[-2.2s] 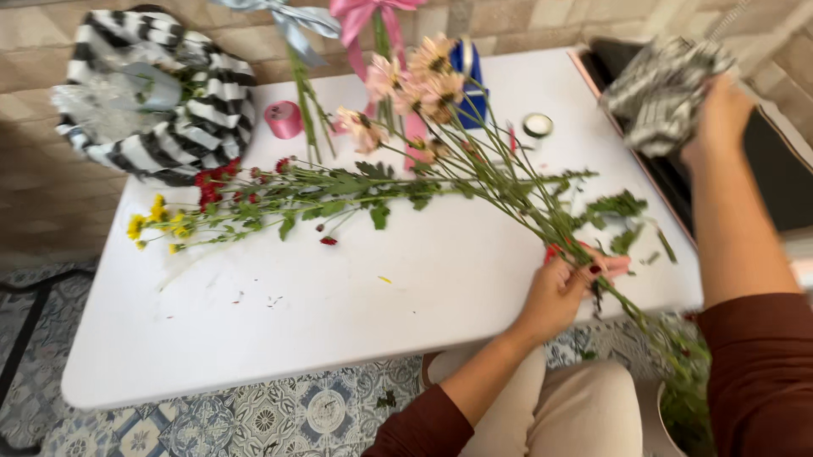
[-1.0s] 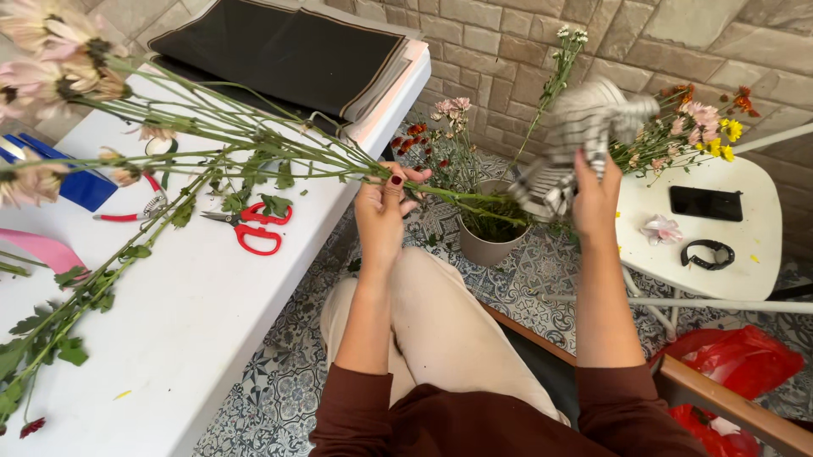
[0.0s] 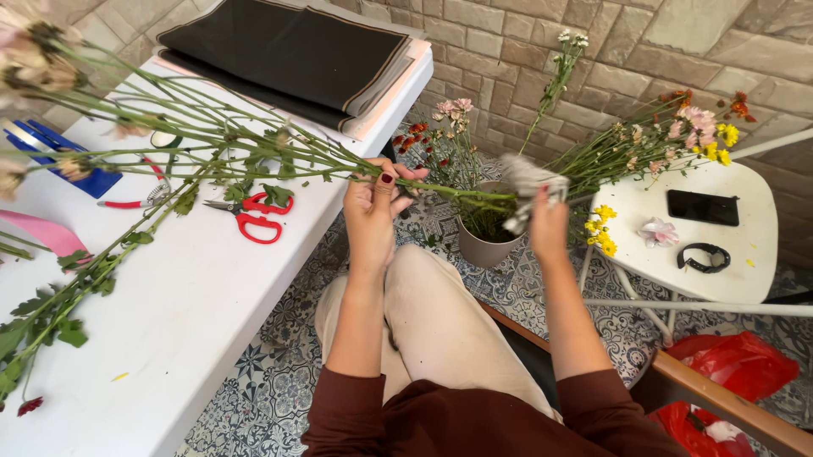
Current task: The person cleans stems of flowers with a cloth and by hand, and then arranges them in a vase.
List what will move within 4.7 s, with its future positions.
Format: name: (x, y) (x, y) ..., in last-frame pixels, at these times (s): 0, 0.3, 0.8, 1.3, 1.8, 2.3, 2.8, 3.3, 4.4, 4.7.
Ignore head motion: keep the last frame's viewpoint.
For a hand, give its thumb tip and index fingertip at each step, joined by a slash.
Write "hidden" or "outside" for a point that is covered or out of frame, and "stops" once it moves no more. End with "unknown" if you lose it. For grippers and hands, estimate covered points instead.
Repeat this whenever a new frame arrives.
checkered cloth: (531, 190) (466, 231) (506, 193) (448, 149) outside (261, 81) stops
bunch of pale peach flowers: (222, 137) (169, 147) (133, 195) outside outside outside outside outside (186, 166) (186, 166)
left hand: (386, 169)/(395, 178) (367, 176)/(375, 183) (315, 182)/(328, 186) (195, 260)/(204, 261) (5, 379)/(20, 376) outside outside outside (359, 196)/(361, 168) (467, 233)/(481, 218)
right hand: (542, 183)/(533, 201) (489, 200)/(492, 229) (539, 176)/(529, 190) (468, 110)/(472, 123) (214, 43)/(234, 17) (153, 239)/(145, 245) (117, 238)/(88, 235) (154, 222)/(133, 222) (421, 158)/(406, 147) (493, 222)/(485, 211)

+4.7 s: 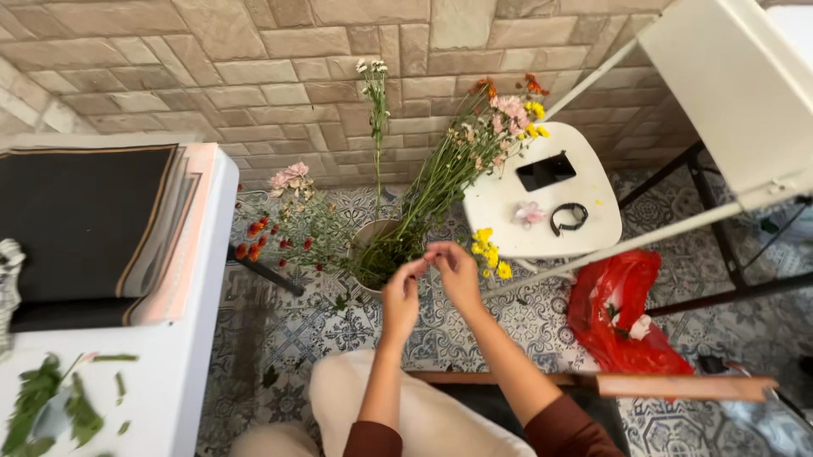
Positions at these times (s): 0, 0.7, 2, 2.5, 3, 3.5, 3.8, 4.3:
yellow chrysanthemum stem: (473, 254) (537, 220) (479, 183) (511, 168) (508, 167) (518, 174) (535, 164) (512, 160)
left hand: (414, 278)/(425, 258) (462, 271)/(466, 261) (456, 237)/(449, 212) (488, 223)/(477, 188) (488, 219)/(478, 186) (489, 219)/(479, 187) (486, 220)/(475, 188) (484, 218)/(474, 193)
right hand: (439, 256)/(427, 247) (505, 227)/(516, 225) (486, 181)/(489, 187) (496, 186)/(497, 190) (503, 178)/(501, 199) (500, 182)/(505, 201) (498, 175)/(500, 190) (501, 175)/(499, 172)

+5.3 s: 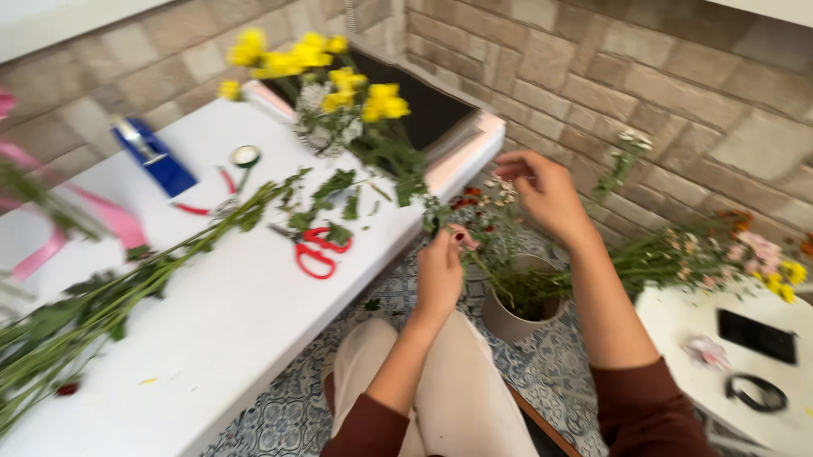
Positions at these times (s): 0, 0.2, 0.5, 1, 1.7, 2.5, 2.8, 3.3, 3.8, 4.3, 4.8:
checkered cloth: (324, 123) (324, 123) (320, 107) (314, 85) (270, 328) (317, 326) (308, 253) (296, 240) (300, 155) (259, 112) (293, 152)
yellow chrysanthemum stem: (387, 159) (227, 223) (163, 283) (107, 292) outside outside outside outside outside (60, 343) (66, 331)
left hand: (455, 239)/(470, 243) (345, 257)/(363, 262) (256, 292)/(279, 292) (195, 306)/(210, 306) (148, 305)/(176, 311) outside/(38, 384) outside outside outside (57, 305)/(80, 293) (83, 295)/(108, 298)
right hand: (517, 185)/(497, 162) (386, 156)/(382, 145) (300, 146)/(320, 126) (323, 56)/(319, 57) (232, 294)/(255, 292) (263, 268)/(288, 275) (316, 199)/(313, 223) (291, 203)/(299, 203) (303, 112)/(301, 127) (261, 142)/(251, 121) (195, 238)/(187, 241)

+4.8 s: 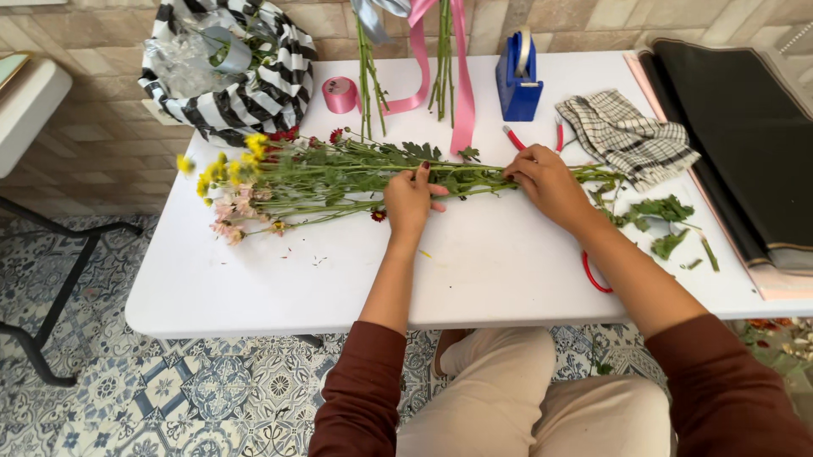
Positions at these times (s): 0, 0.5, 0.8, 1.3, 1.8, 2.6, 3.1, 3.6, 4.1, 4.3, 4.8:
yellow chrysanthemum stem: (381, 175) (392, 181) (533, 194) hidden hidden hidden hidden hidden hidden hidden hidden
red-orange chrysanthemum stem: (760, 338) (760, 338) (760, 338) (760, 338) (760, 338) (760, 338) (760, 338) (760, 338) (760, 338) (746, 340) (794, 361)
left hand: (424, 167)/(429, 177) (435, 179)/(438, 186) (463, 207)/(474, 210) (798, 387)/outside outside outside outside (722, 441)/(716, 423) (735, 414)/(698, 372) (750, 395)/(704, 344) (765, 403)/(761, 368)
right hand: (516, 177)/(509, 176) (580, 189)/(574, 174) outside outside outside outside outside outside outside outside outside

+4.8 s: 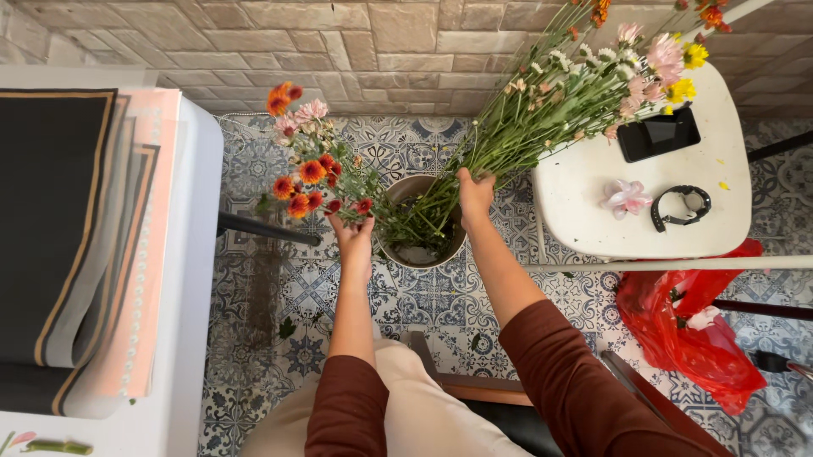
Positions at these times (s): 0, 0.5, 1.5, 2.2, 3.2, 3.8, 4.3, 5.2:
stem of small white flowers: (546, 102) (542, 97) (534, 87) (534, 87) (534, 87) (534, 87) (534, 87) hidden
red-orange chrysanthemum stem: (324, 188) (320, 189) (325, 188) (340, 188) (335, 168) (323, 159) (299, 168) (299, 168)
bunch of pink and orange flowers: (540, 108) (541, 105) (533, 104) (590, 9) (463, 85) (429, 66) stops
bunch of white, yellow and orange flowers: (616, 108) (610, 102) (589, 101) (589, 101) (589, 101) (589, 101) (571, 107) (578, 104)
left hand: (370, 217)/(336, 202) (369, 220)/(353, 206) (375, 215)/(375, 236) (383, 215)/(368, 199) (373, 207)/(356, 185) (368, 210)/(353, 190) (376, 241)/(345, 205) (426, 274)/(418, 241)
right hand: (461, 174)/(476, 177) (471, 157)/(489, 167) (419, 184)/(428, 172) (449, 162)/(446, 159) (416, 204)/(412, 200) (435, 204)/(443, 188) (453, 170)/(471, 161) (466, 187)/(465, 181)

